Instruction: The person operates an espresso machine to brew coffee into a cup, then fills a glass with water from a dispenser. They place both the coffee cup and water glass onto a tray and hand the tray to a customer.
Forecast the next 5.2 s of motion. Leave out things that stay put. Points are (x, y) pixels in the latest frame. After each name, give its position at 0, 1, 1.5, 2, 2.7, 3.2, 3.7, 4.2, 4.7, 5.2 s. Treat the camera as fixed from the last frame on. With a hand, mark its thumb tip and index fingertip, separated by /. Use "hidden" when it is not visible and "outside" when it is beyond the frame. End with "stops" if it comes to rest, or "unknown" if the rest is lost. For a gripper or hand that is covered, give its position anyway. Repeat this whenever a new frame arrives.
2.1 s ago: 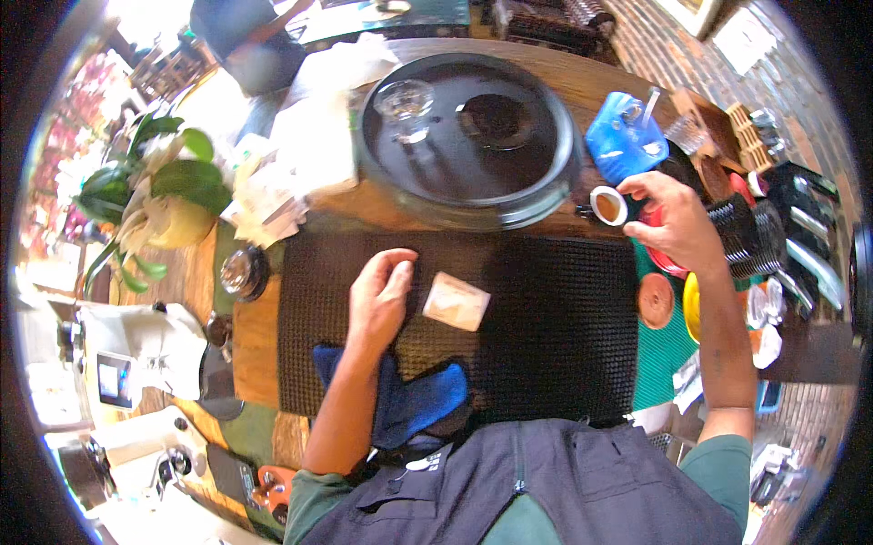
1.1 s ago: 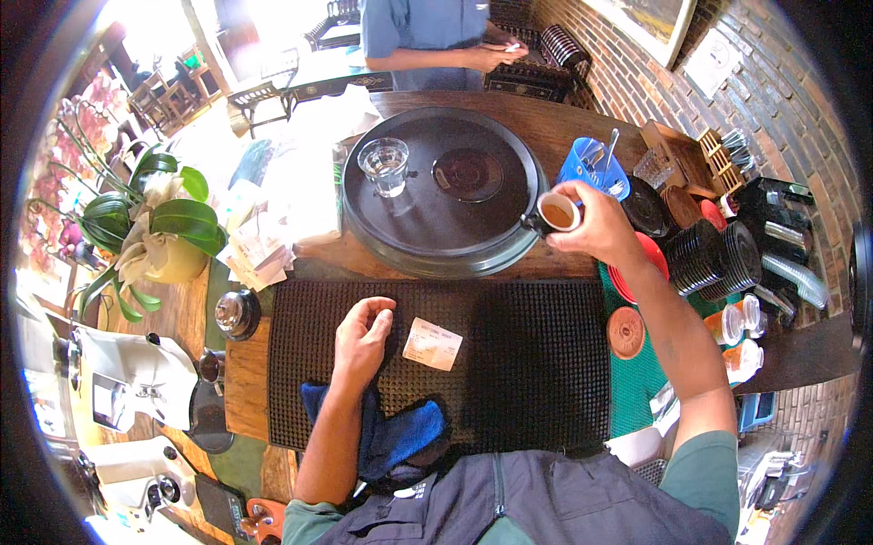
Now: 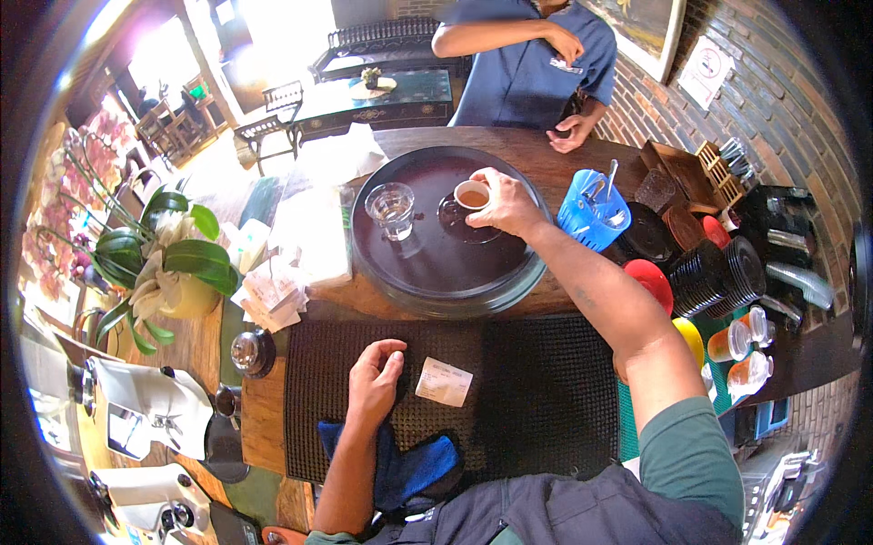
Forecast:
metal teaspoon: hidden hidden hidden (616, 196) (564, 144) (449, 211) (452, 207) (458, 209) (465, 209) (436, 219)
left hand: (398, 353)/(401, 347) (396, 348)/(400, 342) (399, 348)/(404, 343) (400, 348)/(405, 344) (401, 351)/(406, 346) (404, 350)/(408, 347) (405, 356)/(410, 351) (405, 358)/(410, 352) (415, 353)/(419, 345) (442, 365)/(447, 349)
right hand: (467, 218)/(476, 177) (584, 193)/(581, 189) (582, 192)/(585, 195) (609, 156)/(606, 151) (592, 108)/(584, 105) (442, 167)/(443, 173) (439, 177)/(445, 178) (442, 188)/(452, 188) (451, 180)/(470, 173) (520, 206)/(521, 203)

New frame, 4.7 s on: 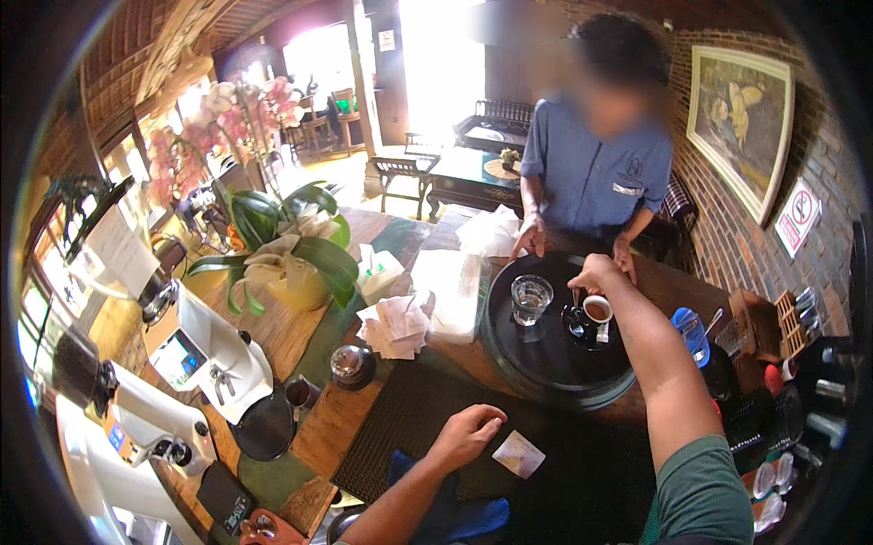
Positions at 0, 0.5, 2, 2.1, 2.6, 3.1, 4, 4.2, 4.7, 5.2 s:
paper order receipt: (518, 455) (526, 453) (512, 441) (496, 468) outside outside (414, 300) (419, 294) (422, 295) (432, 288)
left hand: (501, 422)/(505, 417) (516, 440)/(526, 428) (496, 438)/(490, 424) (483, 463)/(476, 448) outside outside (416, 295)/(413, 281) (421, 287)/(415, 275) (425, 286)/(418, 275) (430, 283)/(426, 274)
right hand: (572, 286)/(589, 284) (637, 328)/(637, 325) (515, 453)/(538, 420) (520, 451)/(537, 423) (543, 422)/(547, 408) (562, 404)/(566, 393) (538, 459)/(545, 448) (535, 461)/(543, 449) stops

